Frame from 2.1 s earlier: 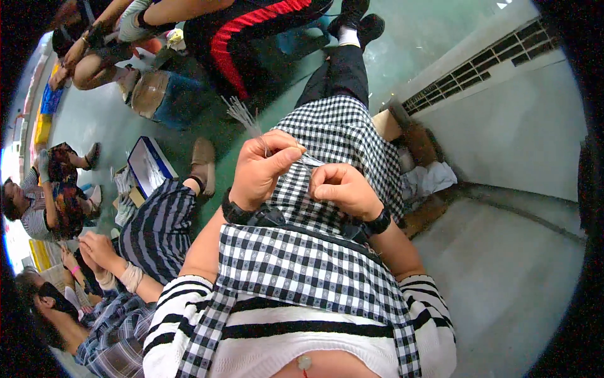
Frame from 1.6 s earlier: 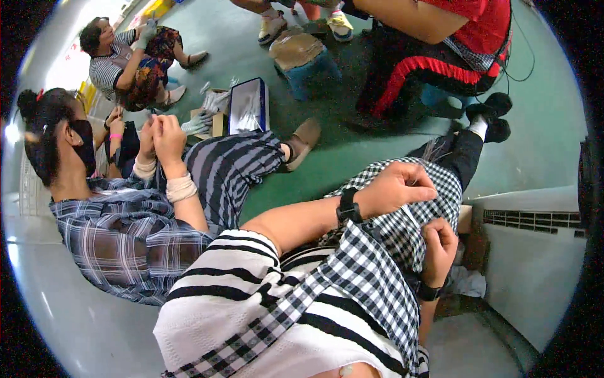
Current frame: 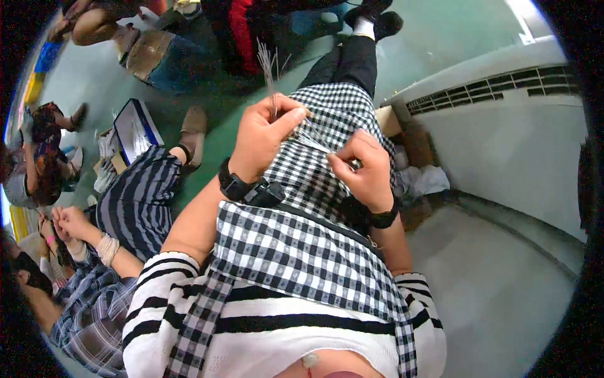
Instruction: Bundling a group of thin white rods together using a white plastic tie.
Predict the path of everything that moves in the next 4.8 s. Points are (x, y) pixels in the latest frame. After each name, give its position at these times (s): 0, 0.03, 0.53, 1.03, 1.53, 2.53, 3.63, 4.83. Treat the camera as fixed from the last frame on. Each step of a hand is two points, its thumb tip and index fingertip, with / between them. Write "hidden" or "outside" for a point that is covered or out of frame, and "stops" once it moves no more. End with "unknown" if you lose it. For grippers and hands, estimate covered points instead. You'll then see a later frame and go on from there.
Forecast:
bunch of thin silvery ties: (273, 94) (273, 94) (231, 80) (254, 85) (251, 83) (268, 93) (284, 62) (307, 112)
bundle of thin white rods: (313, 145) (315, 145) (318, 147) (315, 145) (315, 132) (392, 110) (397, 103) (316, 136)
left hand: (304, 114)/(306, 117) (304, 113)/(306, 116) (256, 88)/(263, 88) (278, 97)/(283, 100) (276, 98)/(280, 102) (273, 101)/(269, 110) (288, 71)/(286, 72) (320, 142)/(322, 128)
right hand: (332, 162)/(345, 164) (333, 159)/(347, 162) (340, 155)/(345, 153) (326, 155)/(331, 149) (329, 143)/(329, 140) (382, 116)/(386, 114) (394, 111)/(401, 114) (325, 149)/(325, 146)

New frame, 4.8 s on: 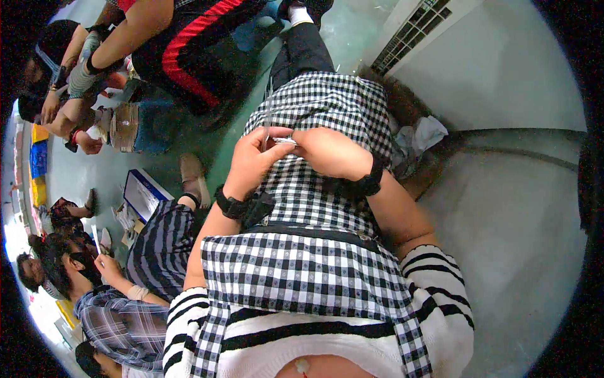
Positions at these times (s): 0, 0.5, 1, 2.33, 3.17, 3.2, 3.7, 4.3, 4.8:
bunch of thin silvery ties: (267, 125) (261, 134) (241, 122) (246, 130) (242, 128) (241, 127) (248, 128) (232, 127) (242, 128)
left hand: (290, 147)/(289, 133) (283, 150)/(285, 145) (267, 138)/(273, 138) (273, 142)/(276, 137) (265, 138)/(273, 133) (264, 138)/(272, 133) (269, 137)/(277, 135) (249, 132)/(259, 130) (258, 138)/(269, 137)
right hand: (301, 150)/(301, 147) (280, 168)/(283, 165) (317, 114)/(296, 116) (303, 129)/(298, 129) (314, 121)/(298, 124) (316, 117)/(298, 120) (316, 114)/(299, 104) (315, 134)/(312, 131) (315, 138)/(317, 134)

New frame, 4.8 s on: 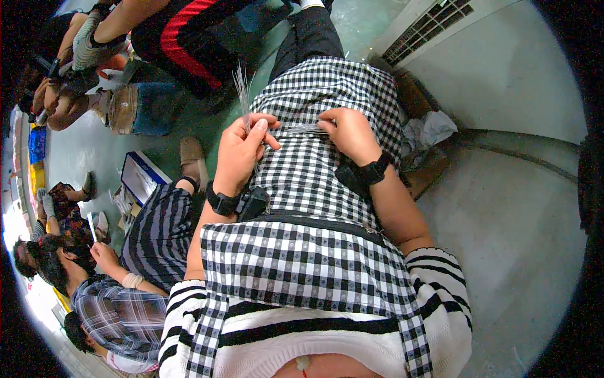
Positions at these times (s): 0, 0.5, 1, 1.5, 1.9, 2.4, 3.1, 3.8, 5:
bunch of thin silvery ties: (246, 112) (282, 117) (299, 126) (298, 126) (292, 117) (289, 111) (287, 107) (303, 115) hidden
bundle of thin white rods: (302, 128) (309, 126) hidden hidden hidden hidden hidden (383, 100) hidden
left hand: (263, 122)/(274, 122) (281, 134)/(300, 133) (295, 143)/(314, 148) (293, 141)/(312, 143) (292, 135)/(303, 138) (290, 120)/(306, 123) (298, 121)/(300, 117) (313, 130)/(317, 127) (314, 134)/(326, 141)
right hand: (322, 124)/(323, 120) (317, 120)/(314, 117) (311, 120)/(307, 119) (319, 118)/(317, 121) (313, 120)/(312, 122) (329, 116)/(332, 124) (341, 104)/(343, 111) (390, 92)/(388, 104) (334, 114)/(333, 101)

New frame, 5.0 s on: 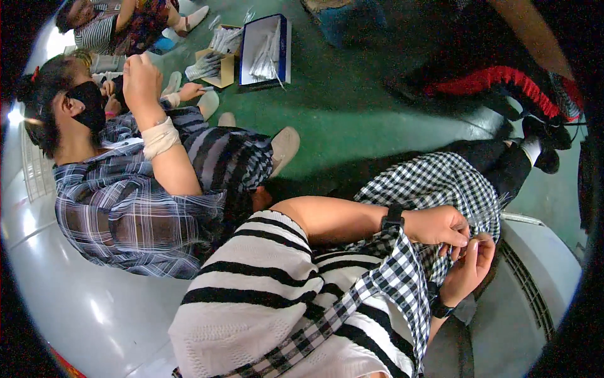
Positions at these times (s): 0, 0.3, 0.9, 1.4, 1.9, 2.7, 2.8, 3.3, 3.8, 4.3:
bundle of thin white rods: hidden hidden hidden (476, 245) (475, 245) (479, 251) (481, 254) (492, 261) (491, 250) hidden
right hand: (476, 241)/(482, 234) (485, 240)/(500, 228) (486, 244)/(490, 232) (496, 249)/(485, 238) (488, 240)/(480, 244) (494, 248)/(486, 255) (503, 254)/(493, 259) (519, 272)/(515, 268) (493, 267)/(498, 262) (466, 254)/(468, 250)

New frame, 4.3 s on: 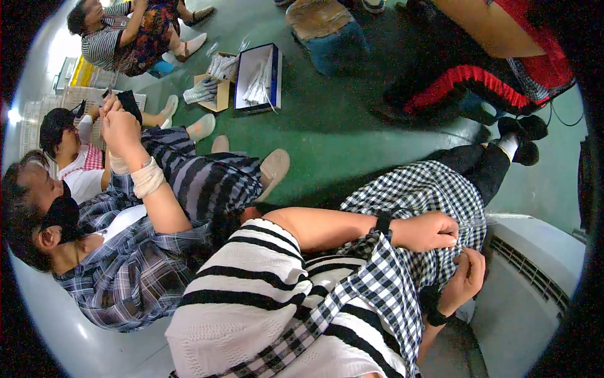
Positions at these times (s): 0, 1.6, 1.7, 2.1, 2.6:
bunch of thin silvery ties: (461, 225) (467, 195) stops
left hand: (453, 246)/(449, 245) (459, 235)/(462, 229) (458, 237)/(461, 232) (457, 240)/(454, 239) (453, 237)/(453, 237)
right hand: (464, 254)/(465, 250) (458, 257)/(462, 260) (458, 256)/(462, 260) (453, 254)/(456, 256) (444, 250)/(446, 251)

